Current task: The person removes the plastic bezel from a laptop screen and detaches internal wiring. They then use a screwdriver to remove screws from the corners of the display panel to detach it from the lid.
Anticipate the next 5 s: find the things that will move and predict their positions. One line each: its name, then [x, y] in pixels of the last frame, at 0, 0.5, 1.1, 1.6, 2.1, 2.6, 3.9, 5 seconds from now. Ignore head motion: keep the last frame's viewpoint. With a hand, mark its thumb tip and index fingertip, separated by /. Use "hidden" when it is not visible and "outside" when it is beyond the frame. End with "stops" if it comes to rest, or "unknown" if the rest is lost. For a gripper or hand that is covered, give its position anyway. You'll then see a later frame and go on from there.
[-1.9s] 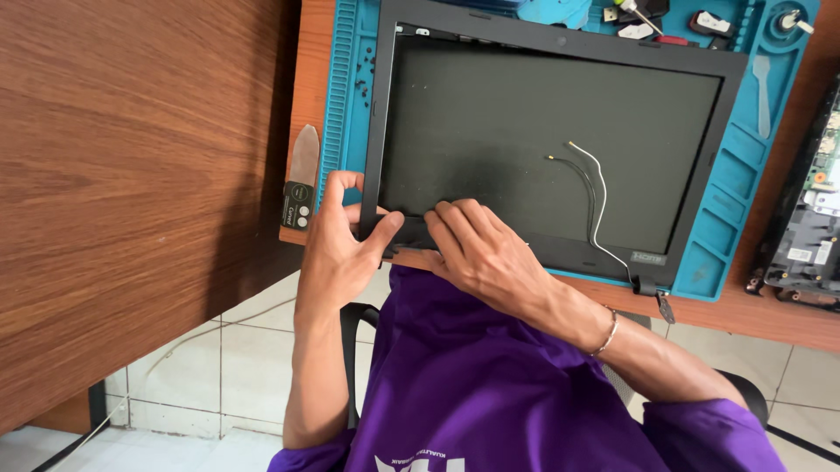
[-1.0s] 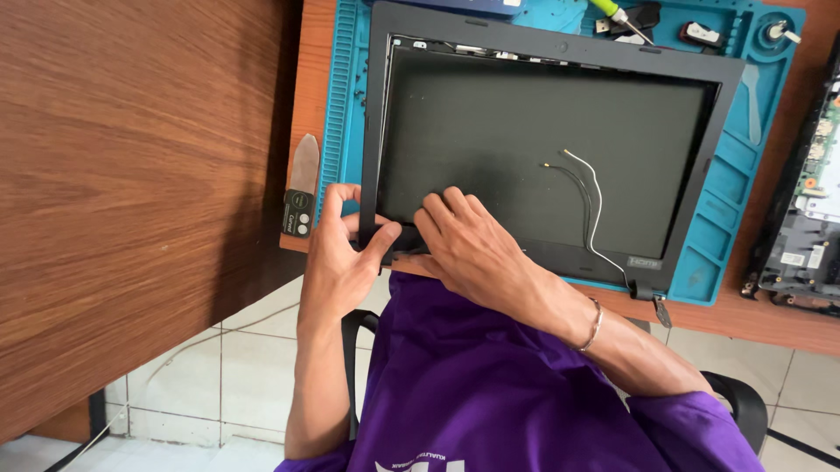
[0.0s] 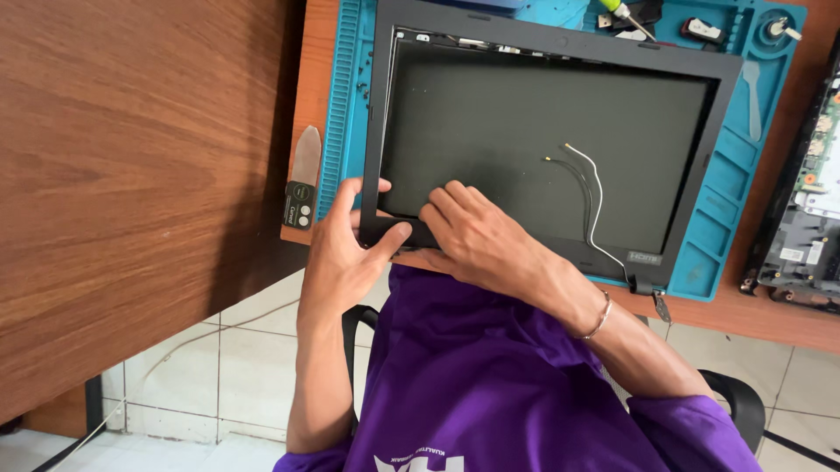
right hand: [405, 258]/[433, 221] [393, 262]/[423, 221] [399, 260]/[425, 223] [409, 254]/[437, 228] [402, 258]/[436, 221] [429, 254]/[435, 222] [424, 255]/[451, 227] [442, 262]/[473, 224]

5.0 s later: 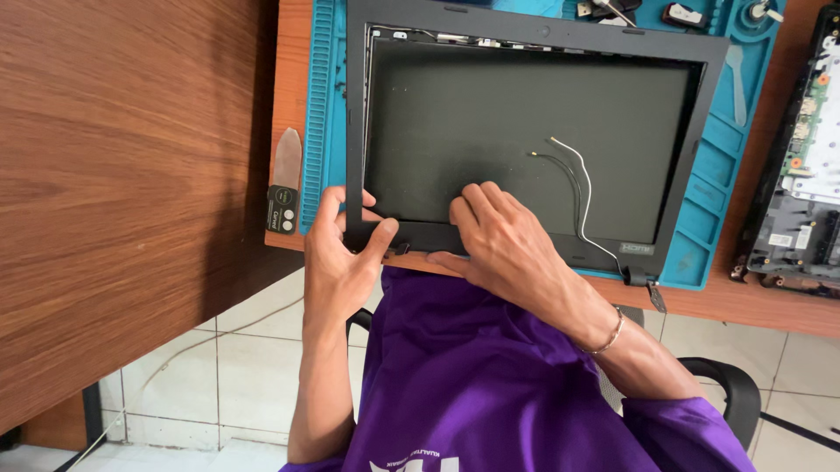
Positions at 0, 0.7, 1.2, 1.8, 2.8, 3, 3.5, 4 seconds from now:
black plastic screen bezel: [522, 142] [521, 142] [524, 142] [518, 143] [521, 136] [529, 135] [518, 134] [530, 126]
left hand: [395, 219]/[371, 201] [394, 221]/[370, 202] [395, 219]/[371, 202] [372, 197]/[355, 193] [364, 189]/[357, 177] [367, 182]/[359, 172] [406, 173]/[373, 142] [652, 268]/[659, 217]
right hand: [435, 261]/[464, 222] [437, 261]/[457, 229] [438, 259]/[471, 217] [446, 256]/[473, 223] [673, 174]/[703, 166] [679, 173]/[713, 162] [693, 190]/[699, 167] [697, 189]/[704, 168]

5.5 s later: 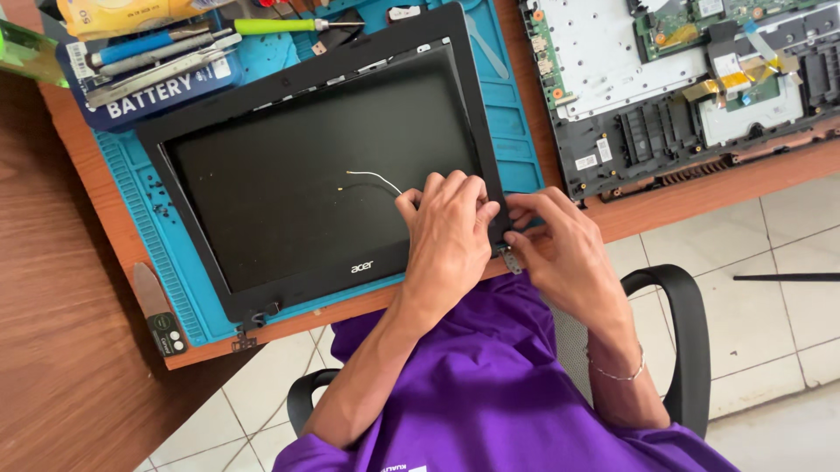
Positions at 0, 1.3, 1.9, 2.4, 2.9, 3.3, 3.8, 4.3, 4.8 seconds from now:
white and black antenna wires: [386, 184] [386, 184] [386, 184] [386, 184] [386, 184] [386, 184] [386, 184] [386, 184] [403, 216]
left hand: [494, 205]/[484, 207] [475, 258]/[482, 216] [467, 231]/[477, 215] [463, 255]/[478, 218] [465, 247]/[479, 221] [469, 251]/[474, 223] [463, 234]/[471, 221] [457, 265]/[464, 225] [436, 282]/[418, 241]
right hand: [511, 234]/[511, 203] [506, 205]/[512, 206] [507, 203]/[512, 208] [504, 212]/[512, 209] [507, 212]/[512, 213] [510, 206]/[517, 210] [500, 209]/[517, 218] [503, 207]/[518, 217] [508, 206]/[507, 202]

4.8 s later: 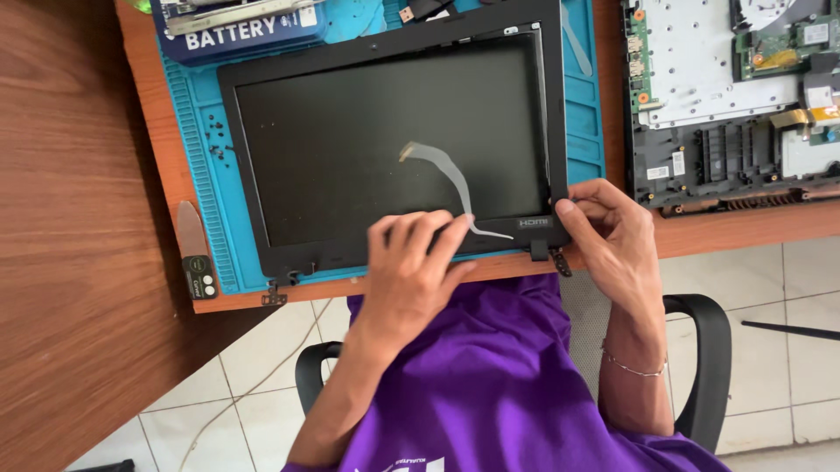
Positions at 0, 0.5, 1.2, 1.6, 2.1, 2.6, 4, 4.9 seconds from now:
white and black antenna wires: [462, 190] [488, 171] [495, 174] [457, 224] [466, 266] [465, 316] [484, 294] [472, 275]
left hand: [472, 265]/[467, 220] [482, 250]/[476, 219] [478, 253]/[474, 221] [470, 246]/[471, 217] [501, 268]/[503, 246] [495, 276]/[500, 272] [435, 335]/[472, 325] [491, 254]/[463, 219]
right hand: [560, 201]/[557, 197] [562, 198]/[556, 198] [557, 197]/[552, 201] [559, 195]/[552, 200] [556, 197]/[549, 200] [553, 192]/[548, 189] [564, 187]/[564, 166] [571, 184]/[568, 163]

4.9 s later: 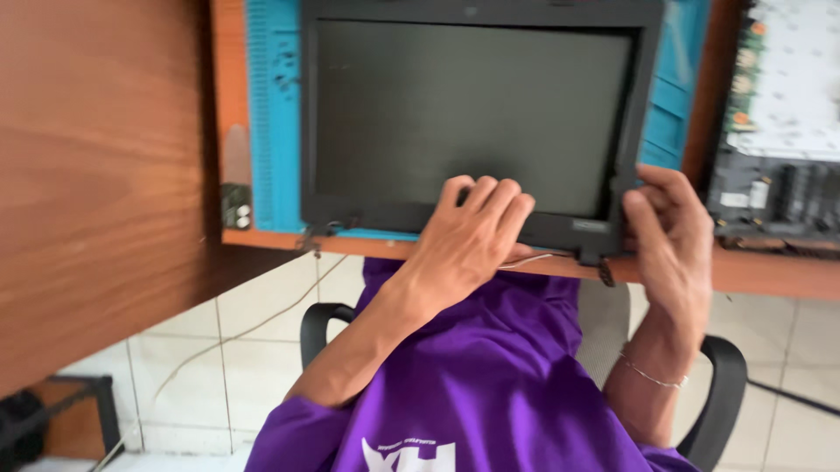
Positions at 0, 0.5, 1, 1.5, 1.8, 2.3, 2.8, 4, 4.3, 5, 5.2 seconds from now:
left hand: [538, 247]/[520, 206] [528, 254]/[507, 206] [528, 252]/[502, 213] [528, 252]/[502, 210] [535, 250]/[503, 212] [529, 253]/[500, 212] [522, 252]/[489, 207] [486, 251]/[466, 216] [486, 253]/[468, 223] [496, 255]/[478, 218] [498, 256]/[476, 220]
right hand: [631, 195]/[632, 173] [618, 194]/[611, 184] [624, 196]/[614, 184] [611, 200]/[601, 190] [612, 200]/[604, 203] [610, 200]/[601, 201] [610, 202]/[602, 201] [611, 205]/[602, 201] [612, 205]/[602, 202] [594, 229]/[588, 225] [591, 225]/[587, 225]

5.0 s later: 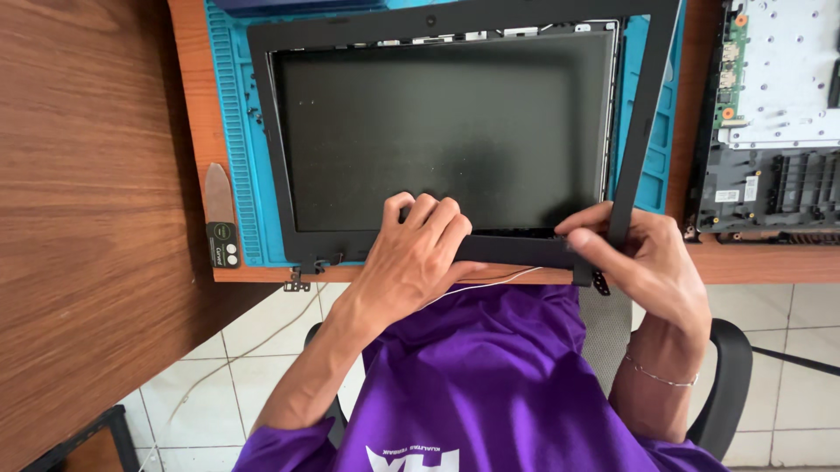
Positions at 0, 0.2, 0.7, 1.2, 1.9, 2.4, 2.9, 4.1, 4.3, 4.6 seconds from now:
left hand: [480, 266]/[459, 231] [482, 267]/[457, 233] [451, 265]/[429, 226] [452, 264]/[433, 236] [464, 271]/[446, 230] [467, 267]/[454, 237] [465, 266]/[441, 235] [447, 265]/[432, 229] [448, 262]/[429, 227] [446, 265]/[424, 240]
right hand: [577, 233]/[570, 229] [573, 230]/[570, 229] [574, 233]/[571, 229] [574, 233]/[569, 229] [574, 231]/[570, 227] [573, 230]/[569, 226] [566, 240]/[565, 230] [563, 260]/[566, 244] stops

